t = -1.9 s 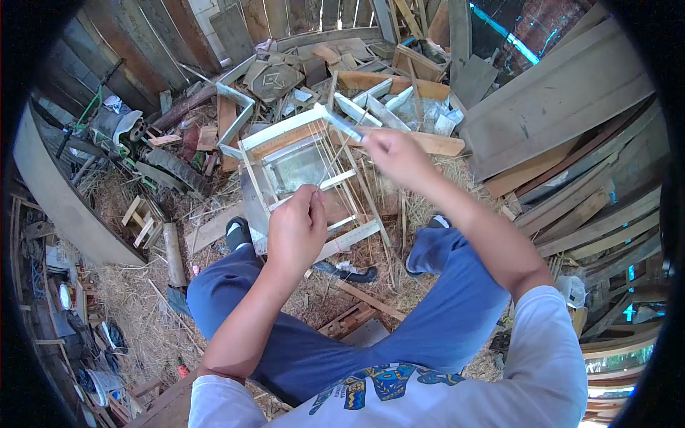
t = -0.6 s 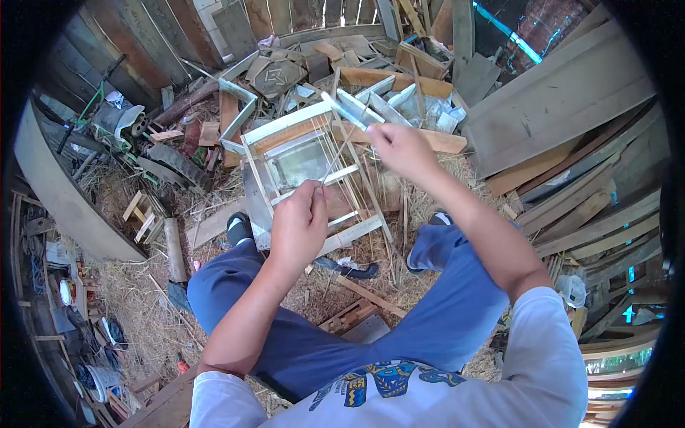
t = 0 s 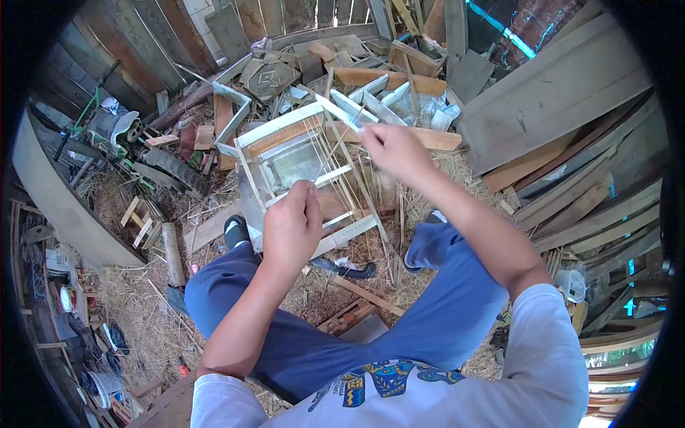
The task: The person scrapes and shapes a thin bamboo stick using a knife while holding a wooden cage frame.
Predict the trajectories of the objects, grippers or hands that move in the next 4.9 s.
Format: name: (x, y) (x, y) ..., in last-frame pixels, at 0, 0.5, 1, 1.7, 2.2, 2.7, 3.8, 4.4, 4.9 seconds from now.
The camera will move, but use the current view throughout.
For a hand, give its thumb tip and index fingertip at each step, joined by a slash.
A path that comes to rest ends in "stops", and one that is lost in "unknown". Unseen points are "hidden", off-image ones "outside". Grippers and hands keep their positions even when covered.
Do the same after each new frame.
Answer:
knife with dark handle: (349, 122) (342, 133) (326, 146) (319, 170) (335, 131) (324, 150) (362, 115) (320, 153) (326, 131)
right hand: (361, 134)/(371, 148) (353, 144)/(362, 160) (342, 159)/(351, 170) (341, 169)/(348, 176) (353, 143)/(358, 142) (337, 163)/(348, 162) (374, 124)/(380, 129) (337, 162)/(349, 161) (343, 145)/(354, 143)

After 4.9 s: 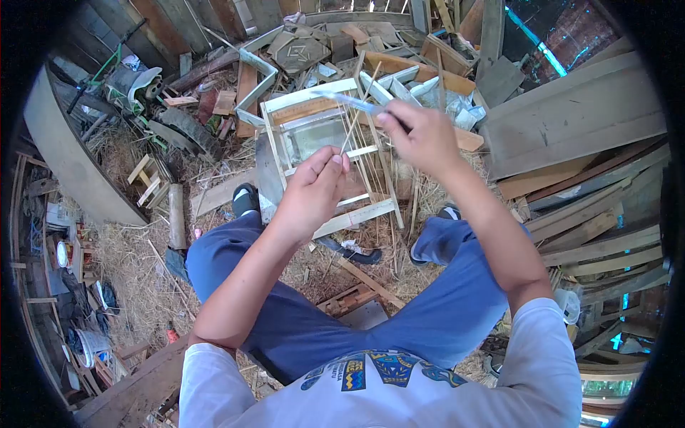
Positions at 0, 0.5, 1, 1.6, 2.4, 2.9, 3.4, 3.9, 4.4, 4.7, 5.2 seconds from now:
knife with dark handle: (363, 106) (387, 98) (357, 144) (368, 111) (422, 92) (365, 118) (392, 97) (359, 120) (356, 117) (359, 125) (358, 131)
right hand: (379, 122)/(390, 123) (396, 112)/(402, 115) (376, 148)/(384, 145) (379, 132)/(390, 133) (429, 95)/(430, 101) (381, 131)/(394, 132) (402, 111)/(409, 113) (380, 132)/(387, 132) (369, 131)/(383, 131) (375, 133)/(387, 134) (380, 140)/(389, 138)

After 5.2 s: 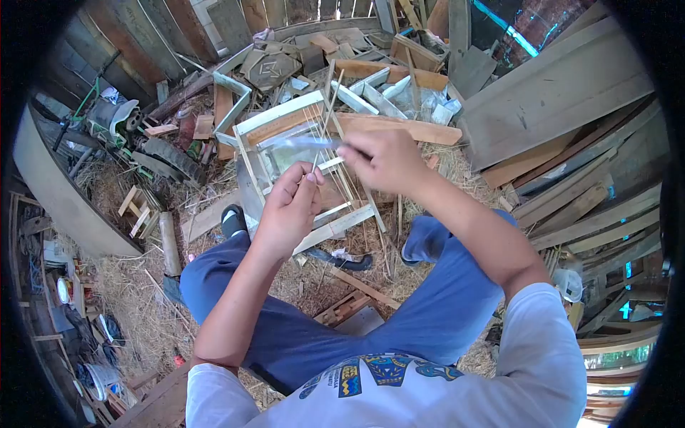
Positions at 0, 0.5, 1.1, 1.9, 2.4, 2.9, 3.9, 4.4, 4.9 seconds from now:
knife with dark handle: (323, 143) (324, 132) (306, 159) (333, 116) (378, 94) (333, 125) (311, 161) (324, 142) (386, 93)
right hand: (345, 150)/(355, 146) (343, 138)/(359, 142) (327, 164)/(342, 160) (347, 127)/(360, 129) (383, 90)/(388, 96) (349, 135)/(359, 136) (329, 166)/(343, 163) (340, 148)/(352, 145) (390, 87)/(395, 95)

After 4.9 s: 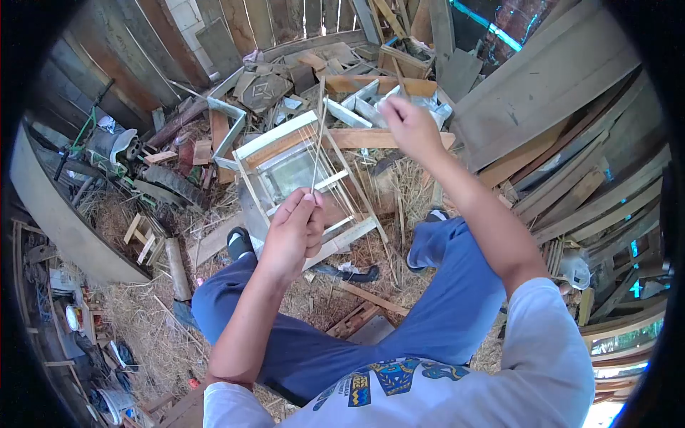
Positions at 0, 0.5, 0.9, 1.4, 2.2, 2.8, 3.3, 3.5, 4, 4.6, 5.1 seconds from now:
knife with dark handle: (376, 108) (320, 163) (331, 136) (351, 118) (312, 167) (322, 156) (328, 146) (326, 147) (318, 152) (371, 111) (322, 169)
right hand: (379, 102)/(385, 109) (337, 171)/(351, 170) (345, 144)/(359, 147) (361, 128)/(368, 132) (332, 167)/(347, 166) (340, 160)/(348, 156) (344, 155)/(351, 156) (344, 156)/(352, 156) (334, 158)/(350, 157) (374, 113)/(383, 122) (343, 165)/(355, 165)

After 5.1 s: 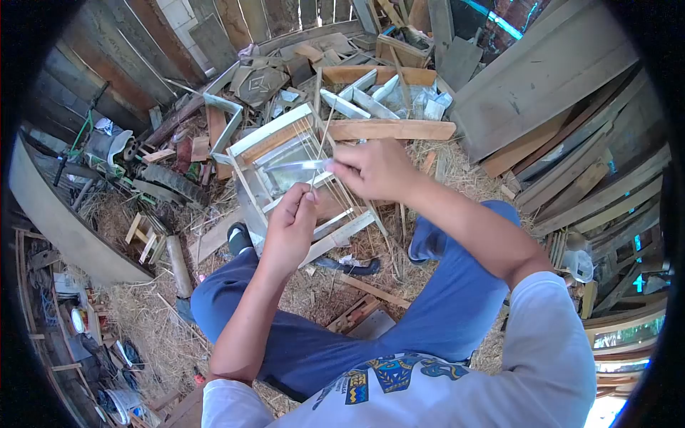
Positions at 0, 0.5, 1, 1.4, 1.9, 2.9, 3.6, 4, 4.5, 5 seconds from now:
knife with dark handle: (315, 165) (311, 173) (322, 151) (342, 113) (306, 176) (314, 147) (317, 158) (315, 147) (331, 122) (334, 128)
right hand: (336, 160)/(349, 159) (333, 166)/(342, 165) (338, 154)/(346, 151) (354, 121)/(365, 126) (323, 179)/(340, 176) (330, 161)/(342, 159) (333, 161)/(346, 160) (328, 160)/(344, 157) (345, 131)/(359, 134) (348, 133)/(358, 136)

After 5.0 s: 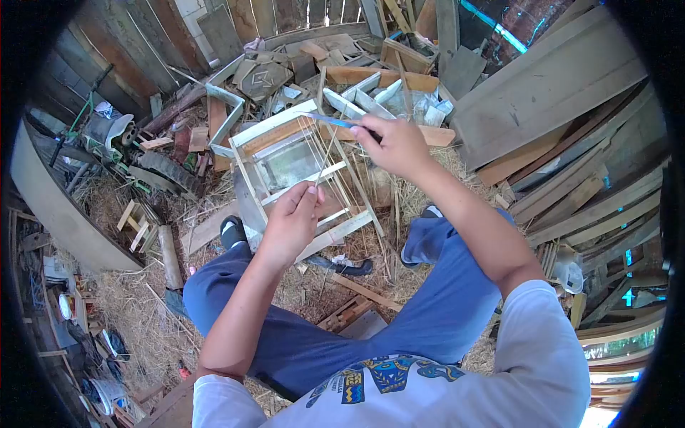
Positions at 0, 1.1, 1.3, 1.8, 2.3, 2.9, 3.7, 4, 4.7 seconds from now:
knife with dark handle: (341, 124) (318, 146) (329, 130) (360, 112) (328, 132) (312, 161) (355, 106) (322, 146) (324, 134)
right hand: (355, 130)/(364, 134) (331, 153)/(346, 153) (342, 146)/(356, 147) (369, 112)/(380, 121) (346, 140)/(354, 141) (330, 158)/(344, 158) (365, 114)/(375, 122) (339, 154)/(350, 153) (339, 143)/(353, 146)

